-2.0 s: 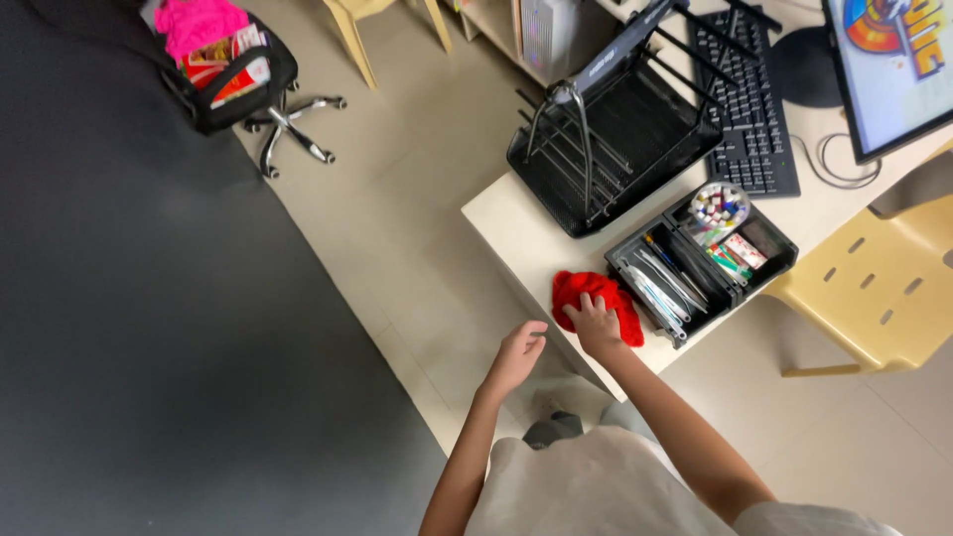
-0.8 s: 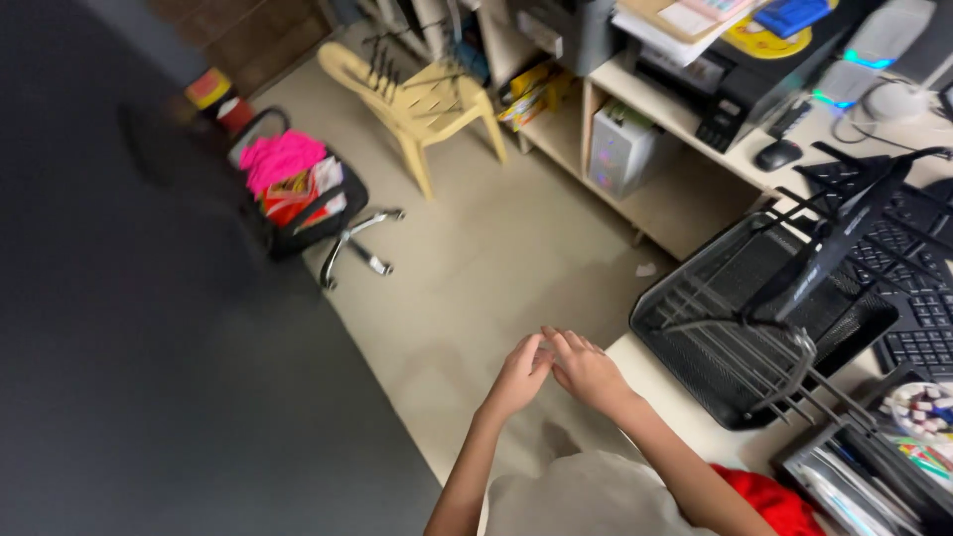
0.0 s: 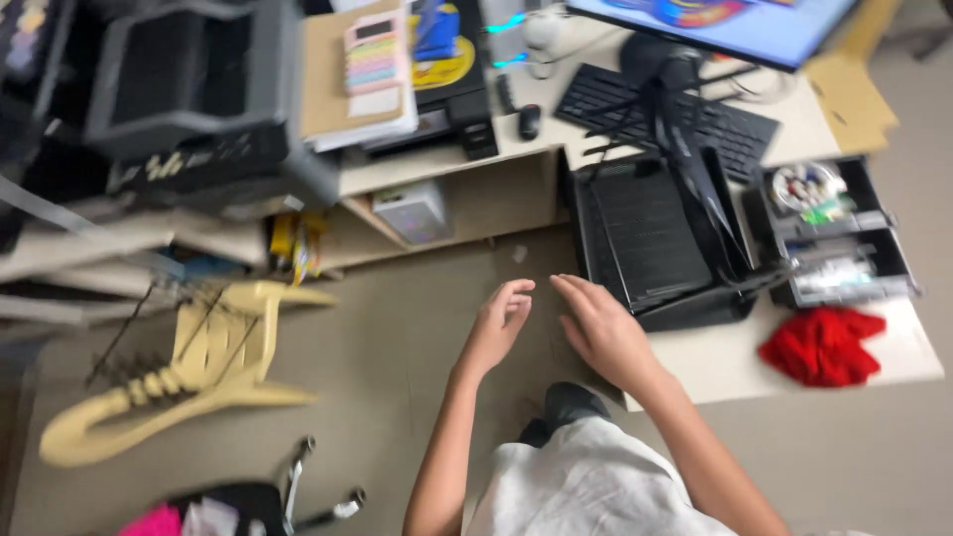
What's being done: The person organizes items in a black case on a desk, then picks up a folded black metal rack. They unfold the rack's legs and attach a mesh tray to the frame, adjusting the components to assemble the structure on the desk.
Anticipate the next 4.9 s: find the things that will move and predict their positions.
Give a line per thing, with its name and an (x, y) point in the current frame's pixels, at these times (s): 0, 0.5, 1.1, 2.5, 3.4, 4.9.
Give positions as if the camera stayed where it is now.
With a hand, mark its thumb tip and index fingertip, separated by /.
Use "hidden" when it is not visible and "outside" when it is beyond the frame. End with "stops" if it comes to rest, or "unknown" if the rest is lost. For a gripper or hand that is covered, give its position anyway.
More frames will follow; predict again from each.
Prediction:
black metal rack frame with lanyard: (688, 186) (688, 186) (679, 217) (615, 179) (563, 171) (556, 183)
left hand: (529, 301)/(530, 284) (603, 190)/(615, 176) (674, 76)/(675, 56) (532, 50)/(537, 57) (475, 68)/(480, 71) (479, 80)/(484, 87)
right hand: (563, 323)/(557, 277) (749, 231)/(772, 194) (756, 240)/(817, 218) (736, 181)/(755, 166) (744, 267)/(779, 265) (685, 226)/(677, 216)

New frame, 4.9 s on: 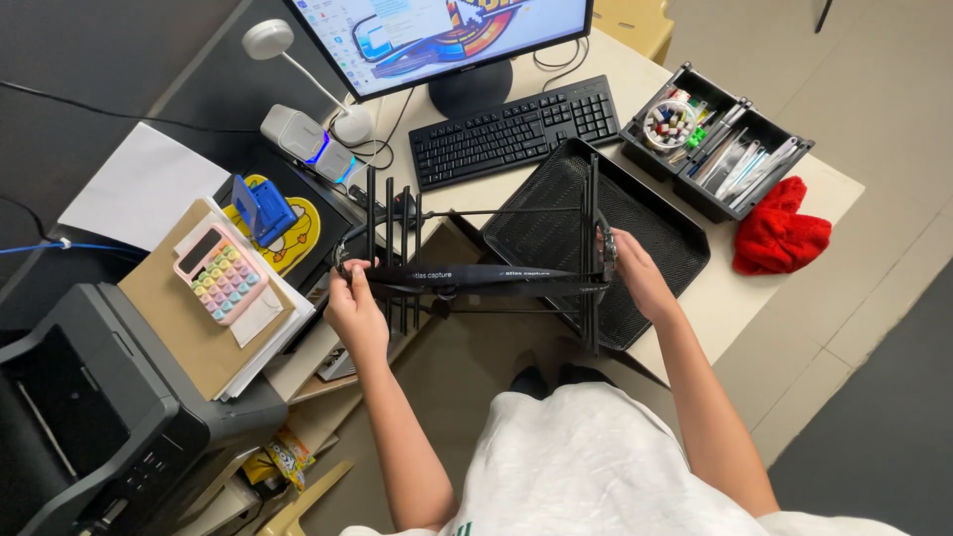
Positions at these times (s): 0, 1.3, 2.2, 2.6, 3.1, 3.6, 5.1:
black metal rack frame with lanyard: (479, 268) (481, 248) (528, 223) (552, 218) (581, 221) (612, 228) (518, 191)
stack of black mesh trays: (596, 246) (592, 247) (666, 266) (699, 300) (694, 320) (675, 335) (676, 324)
left hand: (356, 268)/(365, 267) (363, 247)/(370, 246) (406, 191)/(415, 193) (443, 166)/(450, 170) (480, 152)/(487, 158) (534, 141)/(535, 150) (419, 163)/(427, 166)
right hand: (619, 238)/(602, 229) (632, 215)/(655, 206) (722, 262)/(726, 241) (760, 311)/(764, 292) (755, 341)/(759, 318) (733, 364)/(731, 355) (632, 189)/(642, 159)

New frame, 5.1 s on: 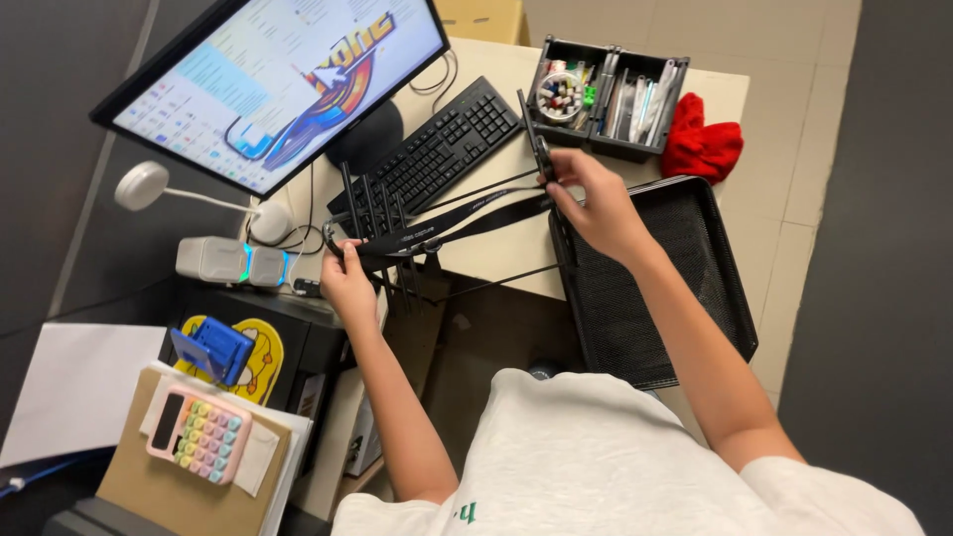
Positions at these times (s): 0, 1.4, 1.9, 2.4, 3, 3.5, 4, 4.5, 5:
black metal rack frame with lanyard: (450, 231) (470, 203) (468, 198) (489, 205) (516, 191) (492, 190) (456, 199) (467, 199) (480, 193)
stack of black mesh trays: (652, 283) (652, 283) (646, 283) (657, 304) (666, 306) stops
left hand: (346, 244)/(355, 242) (373, 241)/(380, 244) (374, 252)/(379, 256) (399, 252)/(404, 256) (421, 201)/(428, 204) (388, 203)/(394, 206) (348, 221)/(355, 224) (370, 218)/(375, 220) (382, 212)/(389, 215)
right hand: (551, 187)/(548, 157) (680, 197)/(690, 185) (610, 220)/(615, 187) (627, 226)/(639, 205) (645, 235)/(652, 209) (611, 235)/(620, 230) (590, 219)/(585, 207) (583, 224)/(578, 216) (596, 215)/(600, 203)

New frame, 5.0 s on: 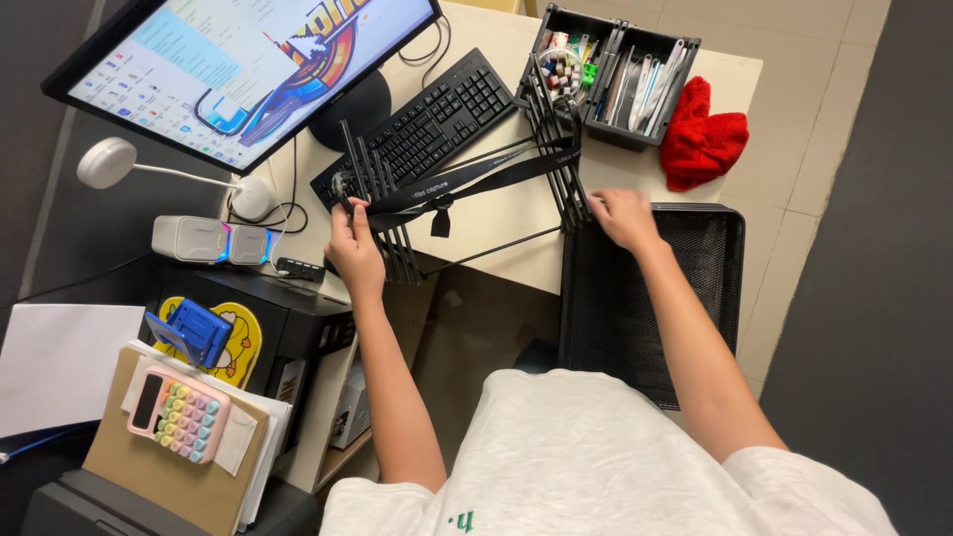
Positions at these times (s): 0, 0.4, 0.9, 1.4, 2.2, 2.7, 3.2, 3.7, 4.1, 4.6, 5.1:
black metal rack frame with lanyard: (465, 182) (466, 186) (483, 191) (511, 188) (489, 199) (498, 206) (498, 206) (498, 206) (489, 210) (493, 203) (508, 198)
stack of black mesh trays: (651, 305) (654, 309) (668, 325) (675, 338) (676, 336) (672, 336) (675, 338) (670, 332) (674, 339) (659, 365) (668, 398)
left hand: (356, 205)/(363, 208) (357, 212)/(365, 214) (378, 201)/(385, 203) (415, 179)/(418, 182) (400, 221)/(364, 203) (446, 261)/(445, 256) (609, 335)/(589, 313) (603, 324)/(598, 317) (610, 327)/(601, 306) (589, 352)/(591, 332) (591, 387)/(597, 364)
right hand: (588, 208)/(593, 194) (622, 223)/(650, 208) (641, 240)/(673, 232) (651, 249)/(682, 240) (650, 246)/(682, 237) (648, 248)/(678, 237) (653, 245)/(681, 231) (581, 279)/(611, 210) (609, 226)/(590, 200) (605, 223)/(597, 224) (627, 217)/(616, 217)

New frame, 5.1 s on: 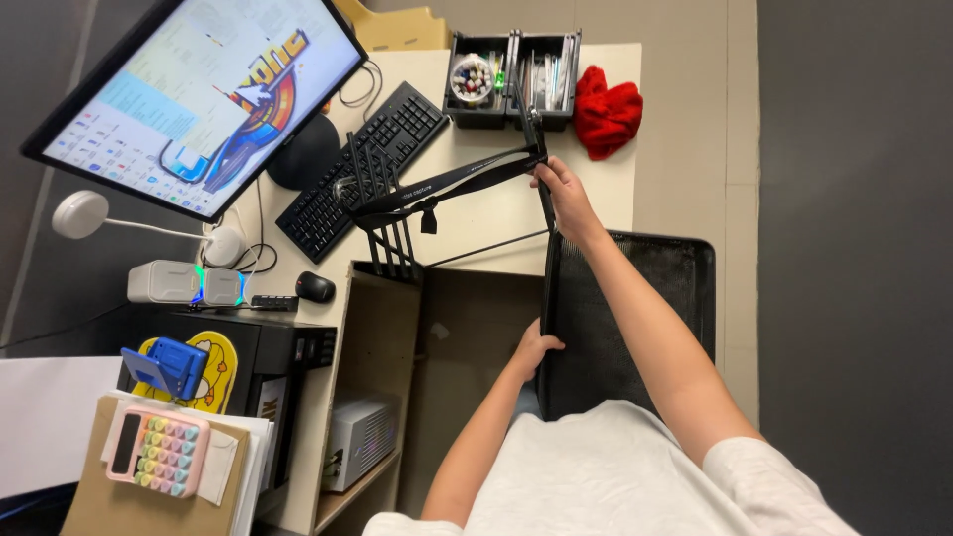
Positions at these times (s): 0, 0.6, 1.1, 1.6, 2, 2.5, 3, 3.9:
black metal rack frame with lanyard: (450, 191) (464, 178) (495, 148) (509, 146) stops
stack of black mesh trays: (627, 331) (618, 359) (590, 353) (558, 379) (497, 432) outside outside outside
left hand: (559, 343)/(562, 324) (555, 389)/(553, 366) (531, 388)/(527, 363) (501, 419)/(497, 390) (458, 491)/(457, 474) outside outside outside
right hand: (539, 165)/(532, 169) (558, 163)/(546, 169) (590, 148)/(580, 144) (607, 339)/(606, 314) (545, 376)/(534, 360) outside/(318, 518) outside outside

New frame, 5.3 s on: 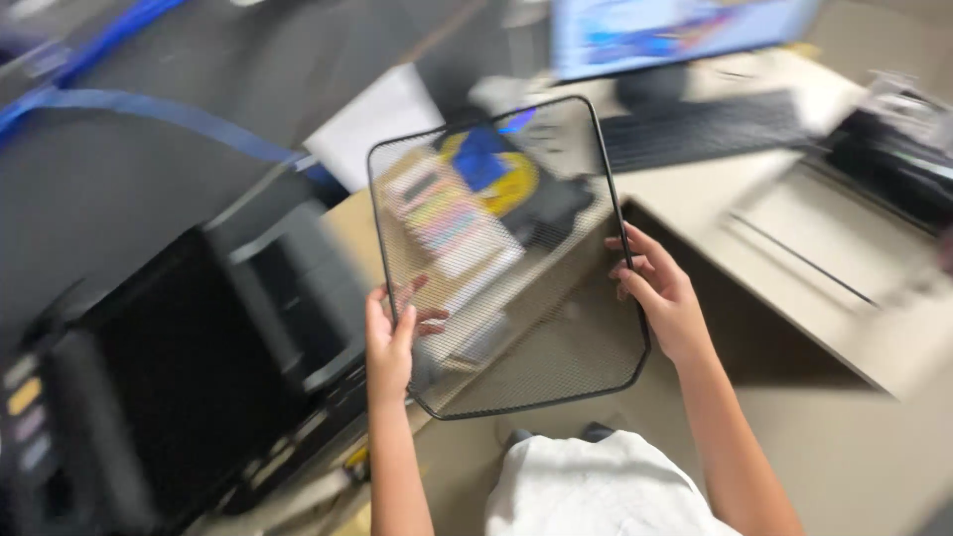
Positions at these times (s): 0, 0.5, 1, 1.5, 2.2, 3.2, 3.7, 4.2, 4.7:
single black mesh tray: (506, 261) (768, 324) (776, 336) (760, 319) (758, 307) (774, 288) stops
left hand: (410, 306)/(399, 283) (675, 286)/(678, 268) (703, 281)/(705, 269) (691, 268)/(693, 257) (690, 261)/(693, 250) (702, 247)/(707, 237) (707, 245)/(713, 233) (710, 237)/(715, 231) (710, 235)/(712, 233)
right hand: (619, 275)/(623, 226) (871, 393)/(889, 367) (863, 404)/(884, 385) (838, 383)/(858, 367) (828, 370)/(853, 356) (835, 350)/(862, 337) (838, 346)/(862, 334) outside outside

